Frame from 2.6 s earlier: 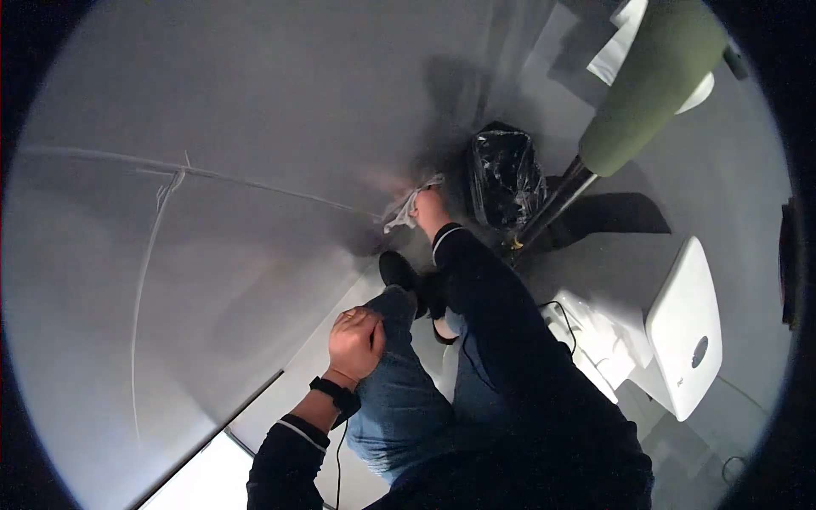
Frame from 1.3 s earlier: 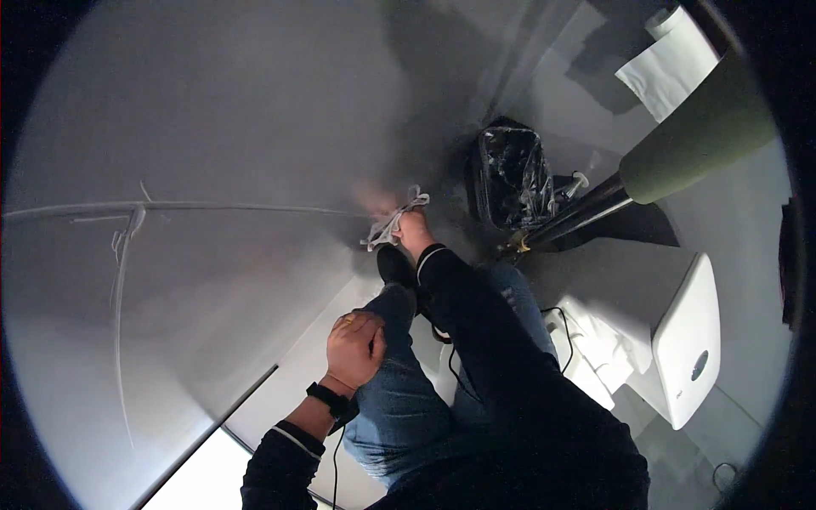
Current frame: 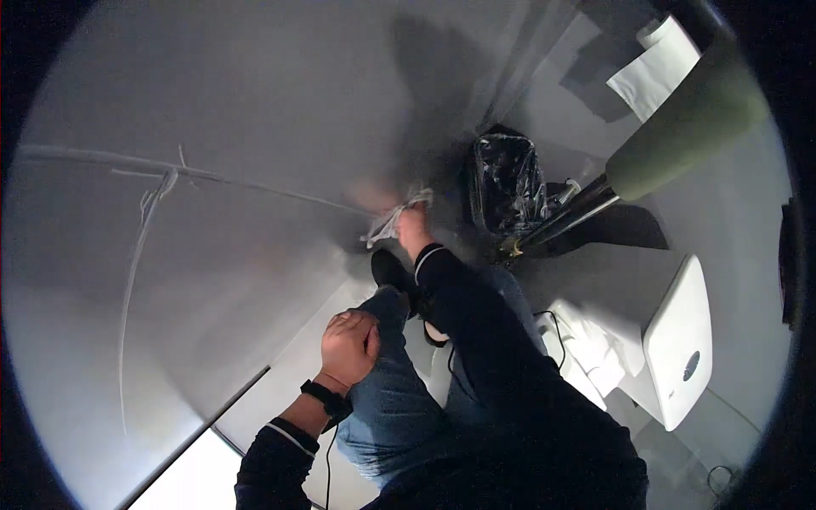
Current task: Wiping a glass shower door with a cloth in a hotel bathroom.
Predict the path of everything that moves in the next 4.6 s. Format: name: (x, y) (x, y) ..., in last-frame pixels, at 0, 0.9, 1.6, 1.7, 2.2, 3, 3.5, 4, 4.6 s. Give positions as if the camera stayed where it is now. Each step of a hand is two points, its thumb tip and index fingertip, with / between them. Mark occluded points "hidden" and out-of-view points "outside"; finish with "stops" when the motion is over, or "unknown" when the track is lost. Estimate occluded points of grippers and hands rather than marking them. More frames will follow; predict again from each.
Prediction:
gray striped cloth: (395, 218) (389, 195) (351, 240) (343, 246) (379, 197) (351, 204) (317, 144) (87, 171) (30, 304)
left hand: (366, 335)/(366, 327) (343, 345)/(343, 341) (342, 343)/(341, 341) (340, 342)/(339, 341) (353, 332)/(350, 332) (336, 335)/(333, 333) (338, 328)/(335, 321) (194, 400)/(170, 390) (111, 268)/(25, 230)
right hand: (382, 214)/(380, 212) (391, 202)/(396, 182) (343, 227)/(347, 213) (340, 230)/(343, 217) (387, 177)/(387, 169) (327, 217)/(357, 180) (250, 195)/(290, 118) (123, 308)/(60, 262) (183, 327)/(157, 342)

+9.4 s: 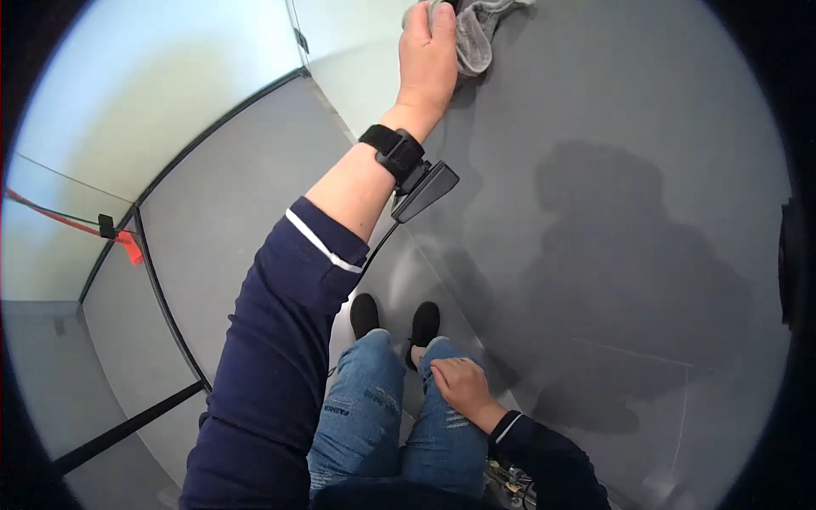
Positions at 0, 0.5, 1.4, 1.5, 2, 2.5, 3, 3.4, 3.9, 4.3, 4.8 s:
gray striped cloth: (472, 32) (417, 161) (359, 156) (349, 139) (319, 126) (293, 153) (185, 243) (97, 281) hidden hidden hidden
left hand: (456, 24)/(455, 24) (426, 158)/(413, 136) (353, 151)/(350, 140) (348, 122)/(343, 123) (287, 161)/(286, 162) (286, 240)/(292, 245) (280, 331)/(288, 329) (294, 316)/(301, 314) (270, 277)/(254, 302) (269, 303)/(257, 330) (279, 326)/(271, 351)
right hand: (439, 367)/(439, 363) (432, 363)/(433, 358) (381, 144)/(364, 148) (370, 115)/(343, 127) (323, 119)/(308, 118) (295, 148)/(282, 150) (187, 234)/(180, 241) (94, 267)/(85, 274) unknown

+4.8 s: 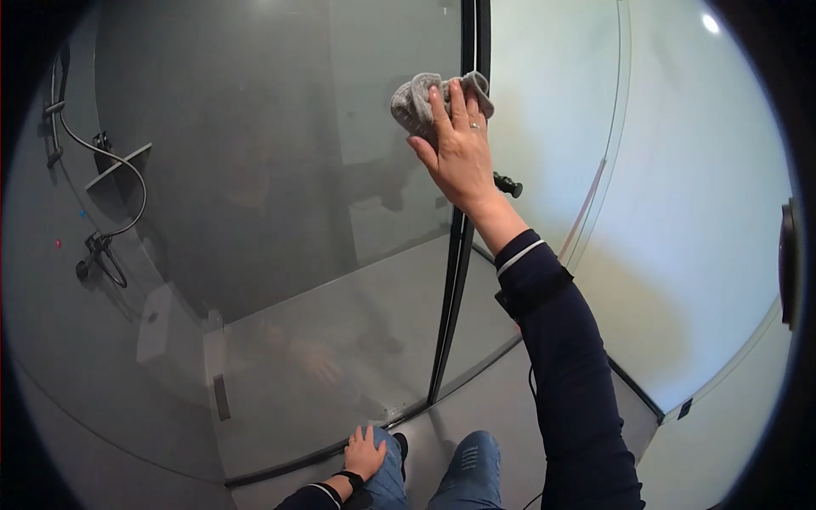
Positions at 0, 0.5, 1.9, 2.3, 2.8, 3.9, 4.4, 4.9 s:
gray striped cloth: (433, 102) (440, 100) (439, 181) (439, 216) (437, 251) (441, 195) (442, 154) (448, 169)
left hand: (385, 445)/(369, 426) (379, 445)/(364, 430) (380, 444)/(364, 428) (379, 443)/(364, 428) (378, 443)/(365, 429) (377, 442)/(363, 427) (362, 447)/(349, 431) (349, 455)/(338, 440)
right hand: (417, 135)/(432, 89) (433, 124)/(443, 86) (422, 209)/(434, 172) (420, 244)/(438, 209) (417, 276)/(438, 246) (425, 222)/(442, 188) (426, 181)/(446, 143) (428, 192)/(452, 157)

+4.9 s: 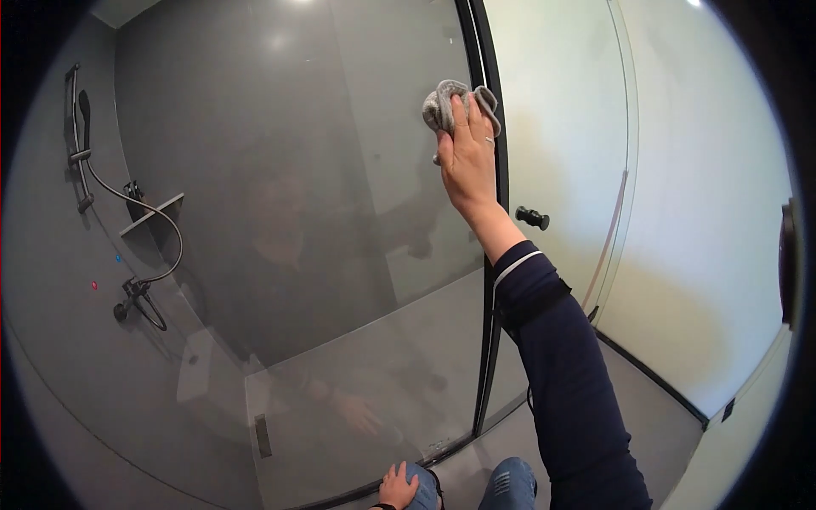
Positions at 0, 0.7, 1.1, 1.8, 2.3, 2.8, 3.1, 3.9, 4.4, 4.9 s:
gray striped cloth: (456, 108) (452, 108) (449, 124) (455, 168) (457, 174) (453, 131) (453, 118) (450, 117) (451, 131) (455, 162)
left hand: (417, 477)/(403, 462) (436, 467)/(419, 452) (444, 461)/(423, 446) (452, 445)/(430, 433) (454, 439)/(431, 426) unknown
right hand: (446, 134)/(456, 97) (446, 137)/(449, 99) (445, 154)/(446, 116) (448, 198)/(451, 160) (450, 203)/(454, 164) (448, 158)/(453, 123) (445, 146)/(452, 110) (443, 143)/(449, 108) (444, 160)/(448, 122) (445, 192)/(452, 152)

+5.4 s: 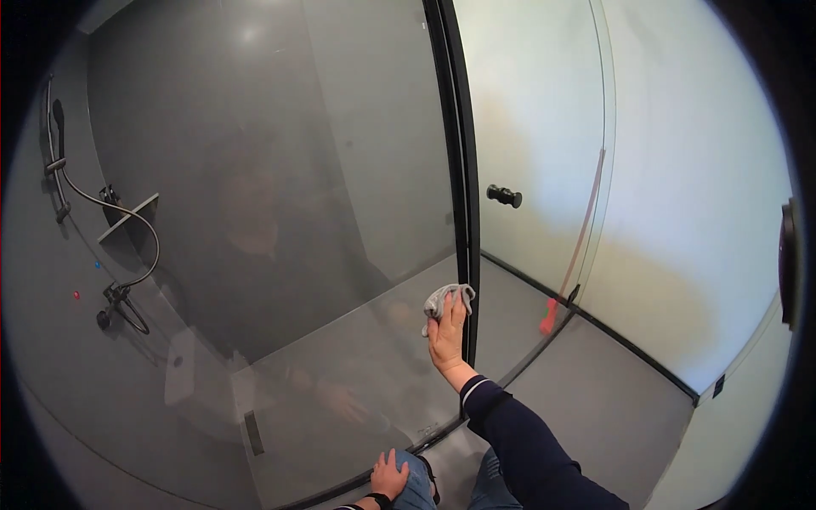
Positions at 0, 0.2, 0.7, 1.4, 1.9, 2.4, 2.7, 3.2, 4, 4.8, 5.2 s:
gray striped cloth: (446, 301) (447, 296) (454, 275) (461, 298) (450, 283) (441, 298) (439, 298) (453, 268) (462, 277) (454, 285) (447, 297)
right hand: (432, 321)/(448, 292) (431, 317)/(448, 289) (438, 298)/(456, 270) (441, 318)/(455, 295) (433, 309)/(442, 281) (424, 323)/(433, 294) (423, 322)/(432, 295) (440, 292)/(449, 262) (440, 298)/(458, 273) (435, 308)/(450, 279) (429, 318)/(444, 289)

